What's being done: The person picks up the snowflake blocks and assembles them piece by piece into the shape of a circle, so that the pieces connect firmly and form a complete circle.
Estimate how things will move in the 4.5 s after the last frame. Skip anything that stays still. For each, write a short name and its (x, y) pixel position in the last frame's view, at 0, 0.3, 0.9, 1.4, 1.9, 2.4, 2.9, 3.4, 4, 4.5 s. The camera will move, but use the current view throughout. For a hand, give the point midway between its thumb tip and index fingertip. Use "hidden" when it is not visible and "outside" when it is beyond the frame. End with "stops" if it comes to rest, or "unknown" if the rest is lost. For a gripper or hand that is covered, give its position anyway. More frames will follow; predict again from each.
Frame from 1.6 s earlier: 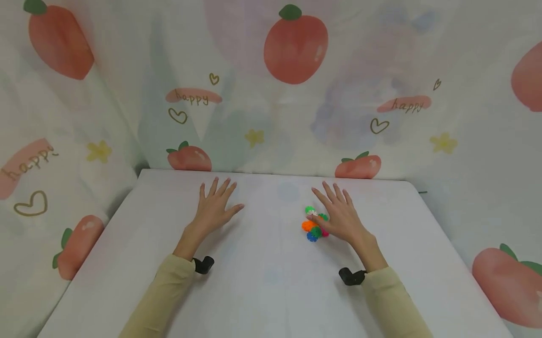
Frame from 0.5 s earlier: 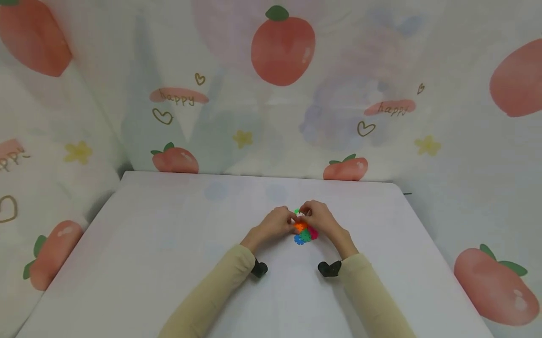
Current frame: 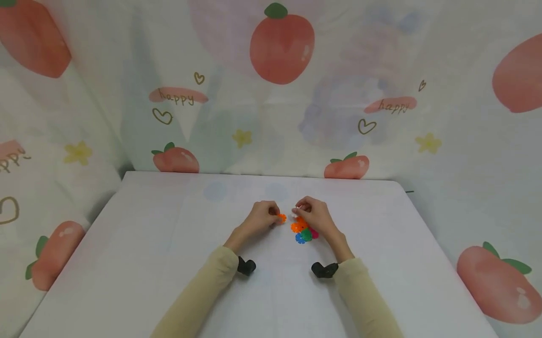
orange snowflake block: (282, 218) (267, 212) (260, 215) (259, 216) (254, 226) (247, 222) (247, 221) (249, 222) (252, 227) (253, 228)
white snowflake block: (296, 211) (279, 211) (266, 214) (265, 215) (261, 218) (249, 214) (248, 211) (250, 213) (254, 218) (256, 219)
orange snowflake block: hidden hidden hidden hidden hidden hidden hidden (298, 213) (271, 212) (263, 215)
left hand: (291, 218) (276, 213) (268, 217) (269, 217) (267, 216) (259, 214) (258, 213) (261, 214) (264, 218) (265, 219)
right hand: (304, 209) (291, 206) (278, 209) (275, 210) (271, 211) (299, 210) (308, 214) (307, 211) (282, 210) (275, 214)

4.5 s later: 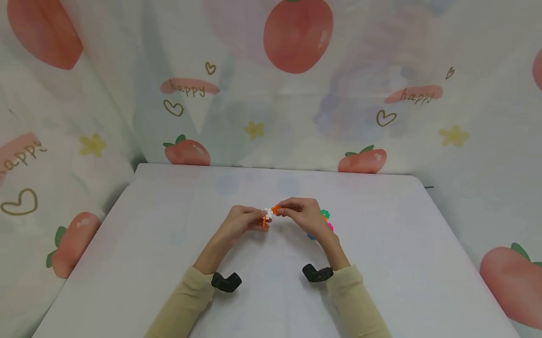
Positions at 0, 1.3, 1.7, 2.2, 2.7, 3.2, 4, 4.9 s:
orange snowflake block: (265, 223) (274, 236) (270, 230) (267, 229) (269, 231) (270, 234) (270, 238) (272, 247)
white snowflake block: (268, 214) (273, 225) (267, 220) (265, 219) (268, 222) (270, 225) (269, 228) (267, 237)
orange snowflake block: (275, 210) (276, 217) (268, 211) (269, 212) (270, 214) (272, 215) (272, 220) (269, 229)
orange snowflake block: hidden hidden hidden (319, 220) (315, 215) (292, 210) (278, 213) (272, 220)
right hand: (287, 210) (286, 214) (311, 205) (329, 218) (324, 212) (303, 207) (288, 210) (301, 210)

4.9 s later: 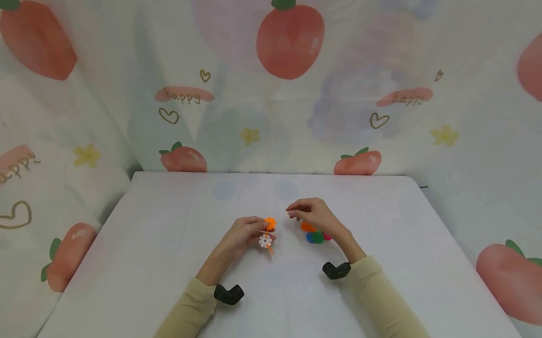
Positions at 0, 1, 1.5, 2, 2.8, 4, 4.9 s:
white snowflake block: (265, 241) (260, 243) (258, 244) (259, 244) (256, 249) stops
orange snowflake block: (267, 233) (261, 235) (260, 236) (260, 235) (258, 240) stops
orange snowflake block: (270, 224) (261, 225) (262, 227) (260, 227) (260, 231) (259, 232) (255, 236)
light green snowflake block: hidden (305, 212) (282, 217) (269, 221) (265, 227) (264, 225) (258, 226)
left hand: (279, 224) (270, 226) (270, 227) (270, 226) (270, 230) (269, 228) (268, 226)
right hand: (298, 213) (315, 211) (293, 216) (281, 220) (277, 225) (313, 224) (306, 223)

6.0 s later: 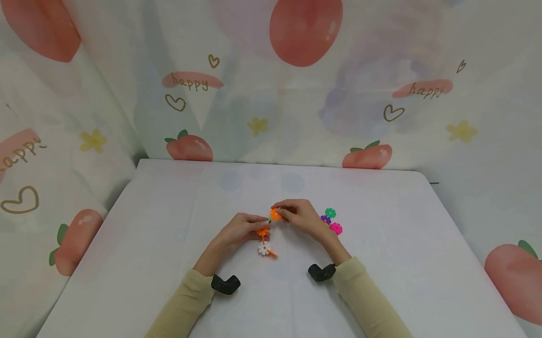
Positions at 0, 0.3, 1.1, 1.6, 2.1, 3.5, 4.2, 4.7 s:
orange snowflake block: (273, 254) (272, 255) (270, 256) (268, 257) (262, 258) (287, 241) (285, 246) (283, 248)
white snowflake block: (264, 249) (264, 249) (263, 249) (261, 250) (257, 248) (277, 243) (275, 247) (274, 248)
orange snowflake block: (276, 214) (276, 215) (275, 215) (274, 218) (273, 218) (262, 212) stops
teal green snowflake block: (330, 213) (330, 213) (330, 213) (330, 213) (330, 213) (332, 212) (323, 206) (303, 208)
right hand: (285, 210) (284, 211) (284, 211) (282, 213) (283, 212) (341, 212) (333, 206) (313, 207)

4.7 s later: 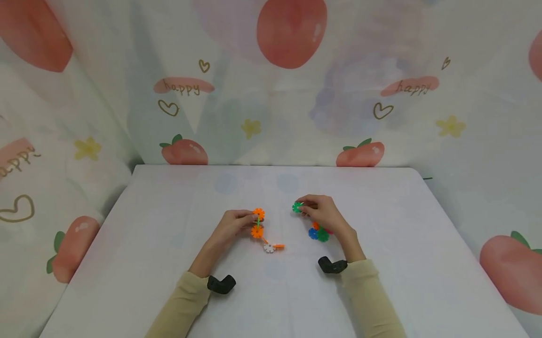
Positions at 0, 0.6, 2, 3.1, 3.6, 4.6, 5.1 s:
teal green snowflake block: (297, 207) (273, 211) (264, 213) (254, 207) (257, 208) stops
orange snowflake block: (316, 225) (316, 225) (316, 225) (316, 225) (316, 224) (285, 211) (272, 207)
right hand: (308, 206) (284, 211) (274, 213) (321, 218) (324, 223) (295, 209) (281, 205)

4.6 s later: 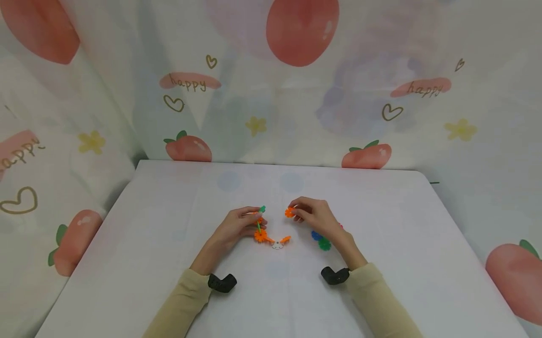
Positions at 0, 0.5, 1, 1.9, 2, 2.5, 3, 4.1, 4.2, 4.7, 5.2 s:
orange snowflake block: (285, 240) (286, 241) (287, 243) (286, 252) (288, 251) (286, 232) (287, 233) (286, 234) (286, 233) (286, 232) (293, 241)
white snowflake block: (277, 244) (278, 245) (279, 248) (277, 255) (278, 254) (279, 239) (281, 241) (280, 242) (281, 242) (282, 240) (287, 249)
orange snowflake block: (268, 241) (269, 243) (270, 244) (270, 250) (271, 248) (270, 237) (271, 239) (271, 240) (272, 241) (273, 240) (278, 248)
orange snowflake block: (261, 236) (262, 237) (263, 238) (262, 242) (263, 241) (262, 233) (262, 237) (262, 238) (263, 239) (263, 240) (268, 246)
light green snowflake block: (259, 226) (260, 228) (261, 229) (261, 232) (262, 232) (259, 225) (257, 229) (256, 232) (257, 232) (256, 233) (261, 240)
orange snowflake block: (259, 220) (261, 221) (263, 223) (263, 225) (264, 224) (256, 219) (253, 222) (252, 223) (252, 225) (251, 226) (256, 231)
teal green snowflake block: (263, 209) (263, 210) (264, 212) (267, 217) (268, 215) (259, 208) (255, 213) (253, 216) (253, 215) (253, 218) (259, 223)
orange snowflake block: (290, 212) (277, 208) (271, 206) (273, 211) (274, 211) (262, 200) (258, 205) (256, 208) (256, 207) (253, 209) (261, 214)
pink snowflake block: (340, 225) (340, 225) (340, 225) (340, 225) (340, 225) (340, 225) (340, 225) (336, 230) (334, 225) (310, 216) (281, 207)
right hand: (300, 210) (286, 205) (280, 202) (280, 208) (281, 206) (313, 207) (338, 222) (347, 228) (345, 225) (321, 214) (293, 208)

